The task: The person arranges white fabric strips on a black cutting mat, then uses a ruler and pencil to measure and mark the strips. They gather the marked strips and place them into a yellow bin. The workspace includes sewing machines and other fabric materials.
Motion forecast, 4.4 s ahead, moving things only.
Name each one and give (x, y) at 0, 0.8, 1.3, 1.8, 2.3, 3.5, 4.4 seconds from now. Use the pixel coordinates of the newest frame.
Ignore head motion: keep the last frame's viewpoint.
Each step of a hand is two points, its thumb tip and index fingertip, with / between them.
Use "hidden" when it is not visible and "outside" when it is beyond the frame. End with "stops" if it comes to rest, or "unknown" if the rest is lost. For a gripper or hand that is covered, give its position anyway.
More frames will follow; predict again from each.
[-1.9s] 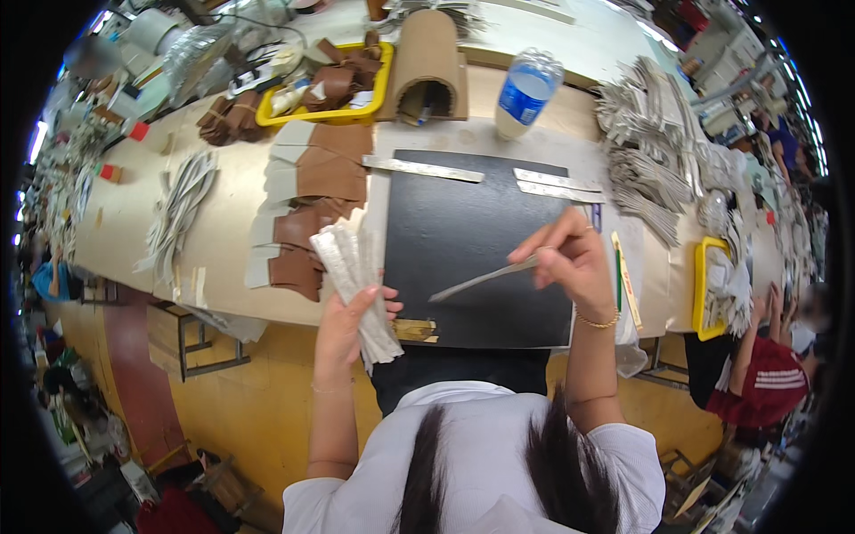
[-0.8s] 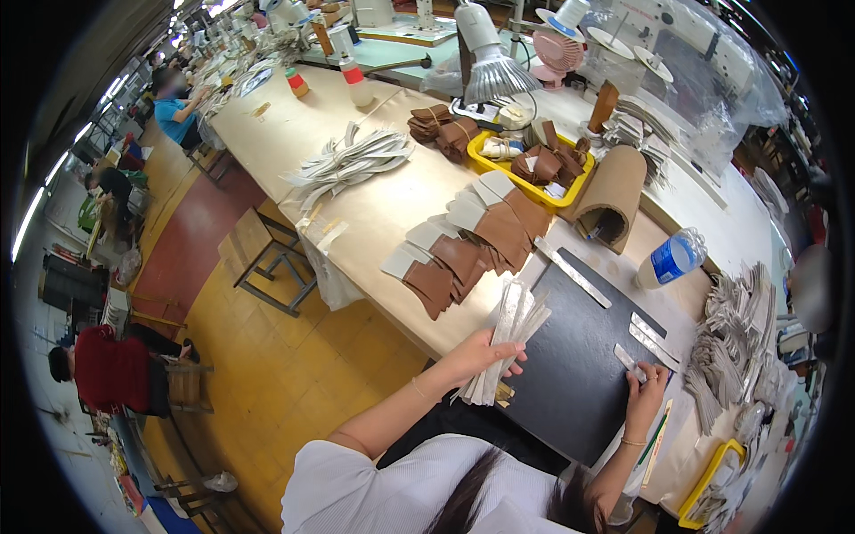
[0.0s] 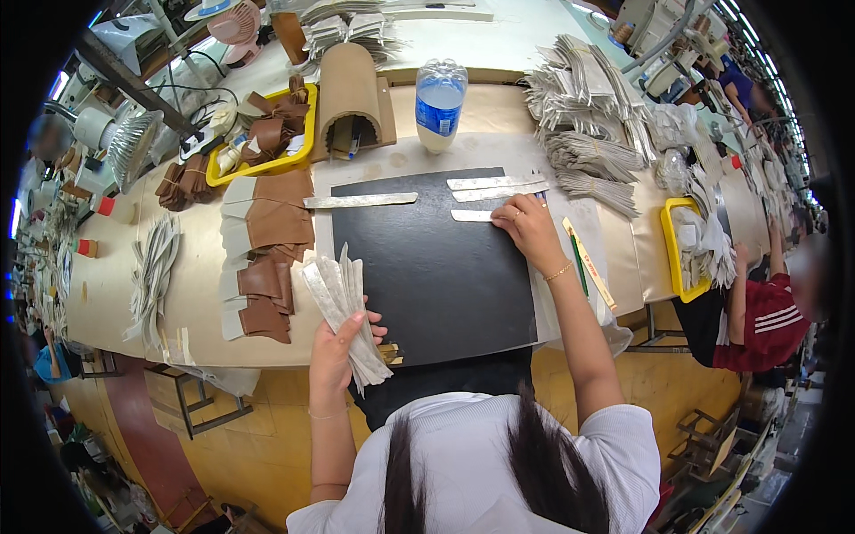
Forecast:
bundle of white fabric strips: (346, 311) (349, 313) (358, 316) (378, 309) (355, 314) (379, 310) (291, 329)
white fabric strip: hidden hidden hidden (398, 290) (523, 260) (499, 215) (506, 215)
white fabric strip: hidden hidden hidden hidden (379, 289) (410, 297) (367, 232)
left hand: (359, 311)/(363, 299) (363, 313)/(367, 300) (373, 314)/(378, 302) (393, 314)/(400, 305) (374, 308)/(373, 297) (402, 317)/(400, 304) (303, 317)/(301, 315)
right hand: (496, 224)/(499, 217) (521, 199)/(529, 200) (518, 194)/(528, 191) (398, 279)/(406, 275) (523, 215)/(515, 215) (492, 227)/(503, 225) (388, 214)/(393, 206)

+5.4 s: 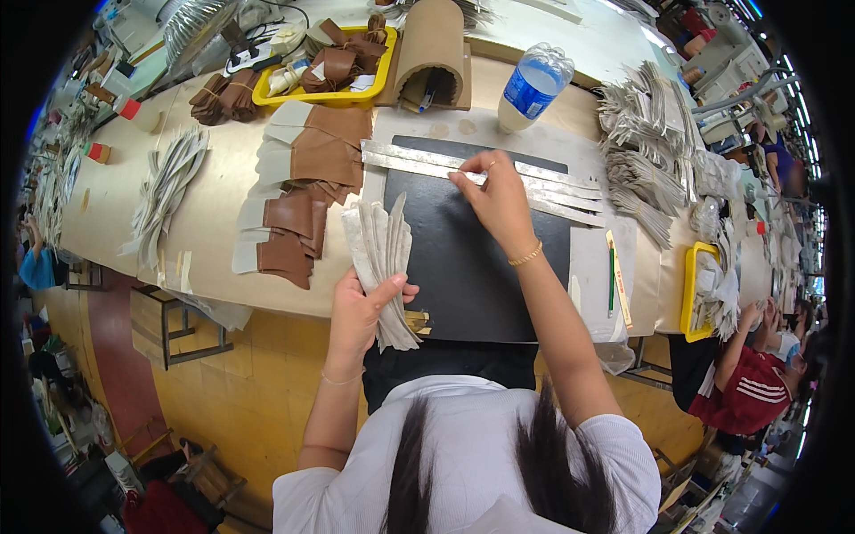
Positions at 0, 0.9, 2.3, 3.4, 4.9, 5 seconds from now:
bundle of white fabric strips: (383, 271) (375, 266) (420, 259) (432, 264) (374, 222) (337, 201)
white fabric strip: hidden (410, 256) (420, 224) (412, 180) (424, 179) (424, 179)
left hand: (400, 274)/(394, 262) (405, 271)/(395, 252) (419, 276)/(428, 256) (433, 272)/(441, 254) (381, 248)/(378, 232) (346, 230)/(342, 218)
right hand: (452, 180)/(466, 166) (414, 243)/(420, 246) (474, 223)/(477, 222) (451, 192)/(467, 186) (457, 228)/(459, 223) (463, 217)/(465, 218)

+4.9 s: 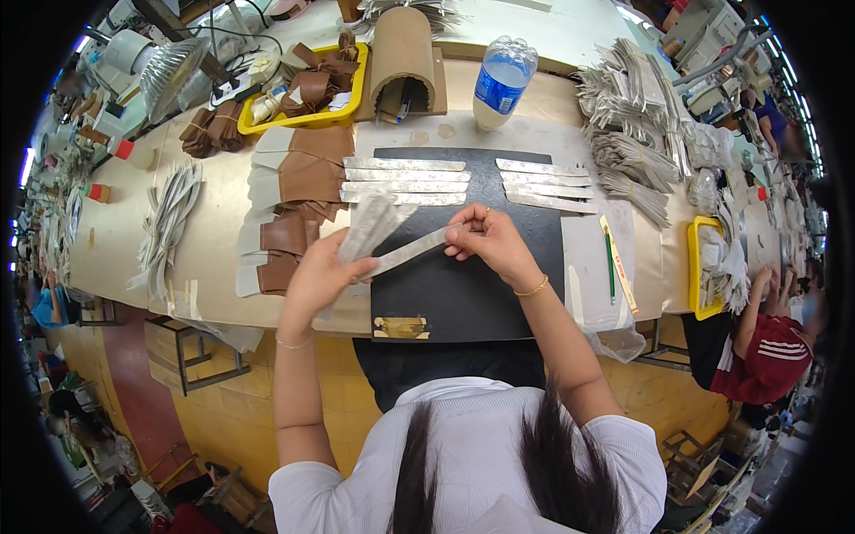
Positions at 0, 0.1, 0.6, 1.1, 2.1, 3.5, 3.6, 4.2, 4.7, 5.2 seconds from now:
bundle of white fabric strips: (366, 234) (329, 217) (365, 242) (372, 237) (402, 262) (410, 274) (412, 274) (421, 279) (299, 279) (346, 282)
white fabric strip: (410, 250) (407, 234) (414, 214) (412, 212) stops
white fabric strip: hidden hidden hidden hidden hidden hidden hidden (453, 283) (467, 259) (402, 227)
left hand: (374, 259)/(372, 243) (340, 245)/(336, 233) (386, 236)/(385, 224) (392, 231)/(389, 224) (423, 265)/(420, 259) (421, 269)/(413, 271) (425, 272)/(417, 270) (436, 270)/(436, 264) (308, 269)/(306, 263) (354, 271)/(355, 264)
right hand: (448, 231)/(450, 227) (454, 221)/(456, 221) (457, 206)/(463, 208) (449, 203)/(464, 203) (535, 214)/(538, 215) (529, 221)/(537, 221) (528, 219)/(536, 218) (459, 266)/(472, 257) (515, 245)/(517, 242) (451, 224)/(455, 224)

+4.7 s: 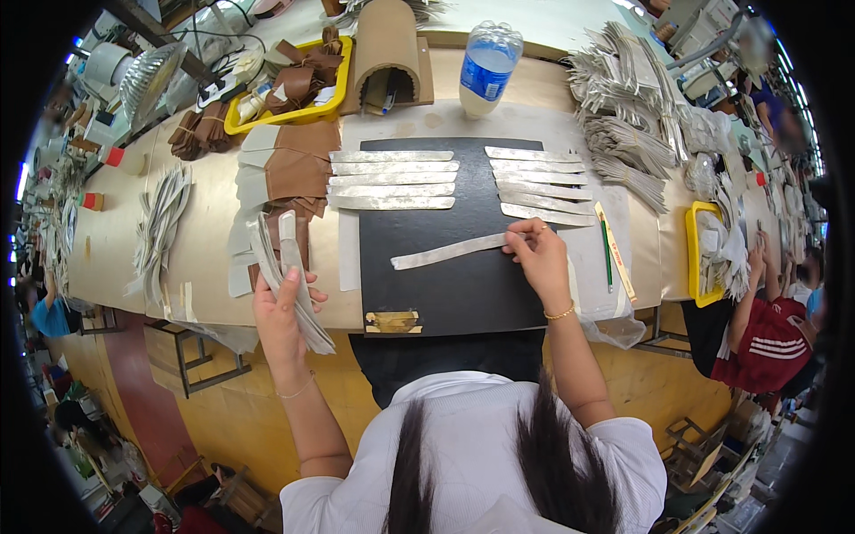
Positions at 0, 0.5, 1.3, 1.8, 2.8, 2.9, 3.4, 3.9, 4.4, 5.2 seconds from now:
bundle of white fabric strips: (287, 278) (335, 279) (365, 255) (370, 266) (347, 267) (348, 267) (372, 268) (369, 269) (292, 270) (351, 265)
white fabric strip: (457, 250) (391, 220) stops
white fabric strip: hidden hidden (378, 234) (401, 257) (394, 237) (395, 237) (388, 228) stops
white fabric strip: hidden hidden hidden hidden (355, 231) (355, 228) (397, 246) (554, 270) (436, 244) (400, 245)
left hand: (295, 268)/(294, 261) (342, 267)/(343, 260) (375, 243)/(375, 232) (385, 254)/(383, 247) (352, 247)/(354, 242) (351, 245)/(353, 239) (390, 256)/(389, 250) (388, 261)/(389, 253) (303, 260)/(306, 250) (363, 247)/(366, 242)
right hand: (507, 234)/(509, 231) (440, 215)/(444, 215) (417, 223)/(429, 212) (411, 243)/(423, 242) (444, 230)/(448, 232) (443, 230)/(448, 232) (415, 240)/(423, 233) (559, 235)/(568, 210) (485, 240)/(485, 238) (453, 239)/(450, 224)

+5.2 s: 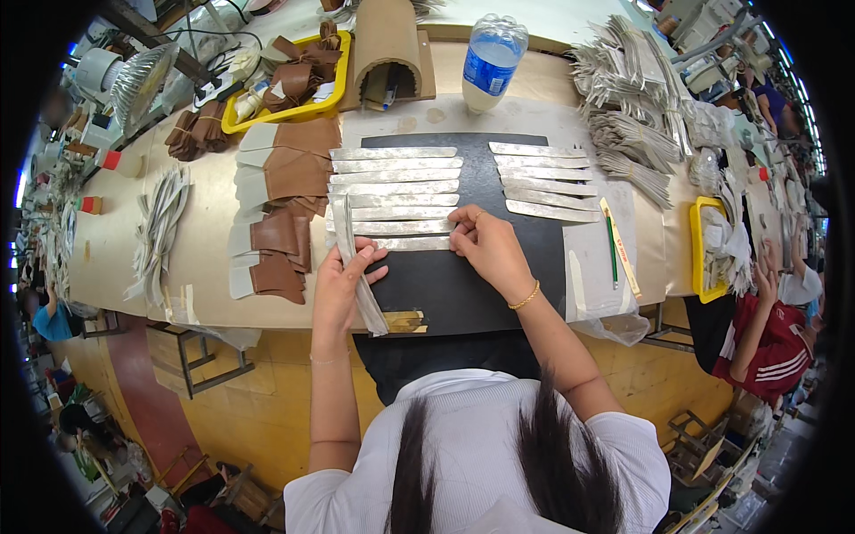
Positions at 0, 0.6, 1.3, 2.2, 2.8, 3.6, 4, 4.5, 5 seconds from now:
bundle of white fabric strips: (354, 264) (354, 260) (409, 284) (429, 281) (444, 282) (473, 217) (492, 199) (475, 267) (454, 272)
white fabric strip: hidden hidden (422, 258) (445, 272) (464, 292) (531, 229) (535, 225) (551, 226) (551, 226)
left hand: (366, 247)/(368, 241) (367, 241)/(370, 235) (429, 277)/(432, 270) (440, 254)/(447, 252) (472, 287)/(450, 270) (500, 223)/(486, 220) (507, 215)/(491, 206) (499, 257)/(494, 260) (484, 290)/(474, 279)
right hand: (457, 237)/(454, 221) (442, 247)/(450, 232) (432, 253)/(442, 256) (483, 260)/(492, 262) (498, 295)/(506, 284) (579, 231)/(583, 225) (584, 223)/(600, 214) (515, 261)/(512, 248) (528, 250)/(525, 239)

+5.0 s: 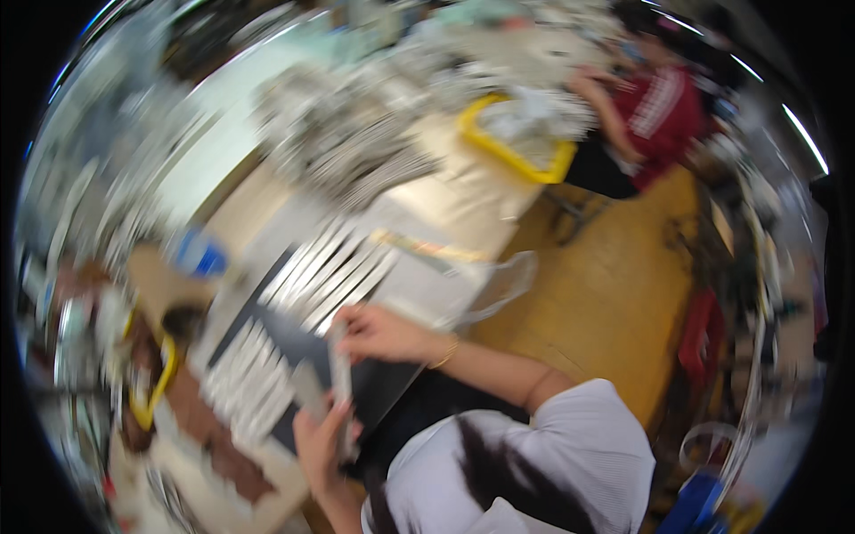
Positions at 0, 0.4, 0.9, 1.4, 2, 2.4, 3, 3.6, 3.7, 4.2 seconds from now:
bundle of white fabric strips: (318, 405) (267, 435) (263, 470) (259, 470) (309, 443) (311, 438) (331, 429) (353, 430) (355, 430) (366, 388)
white fabric strip: (341, 367) (337, 407) (289, 425) (275, 428) (266, 432) stops
white fabric strip: hidden hidden hidden hidden (303, 426) (367, 314) (353, 312) stops
white fabric strip: hidden hidden hidden hidden hidden hidden (327, 399) (360, 415) (363, 406) (380, 320)
left hand: (344, 398)/(341, 390) (307, 441)/(307, 438) (266, 455)/(260, 452) (256, 449)/(253, 449) (299, 429)/(318, 422) (284, 422)/(312, 405) (324, 408)/(339, 399) (350, 409)/(374, 412) (344, 406)/(371, 403) (371, 387)/(371, 374)
right hand: (338, 346)/(334, 338) (345, 366)/(347, 368) (325, 387)/(321, 384) (314, 384)/(301, 369) (305, 419)/(310, 407) (361, 310)/(365, 308) (335, 335)/(338, 323) (354, 413)/(348, 400) (358, 386)/(355, 376) (351, 344)/(358, 330)

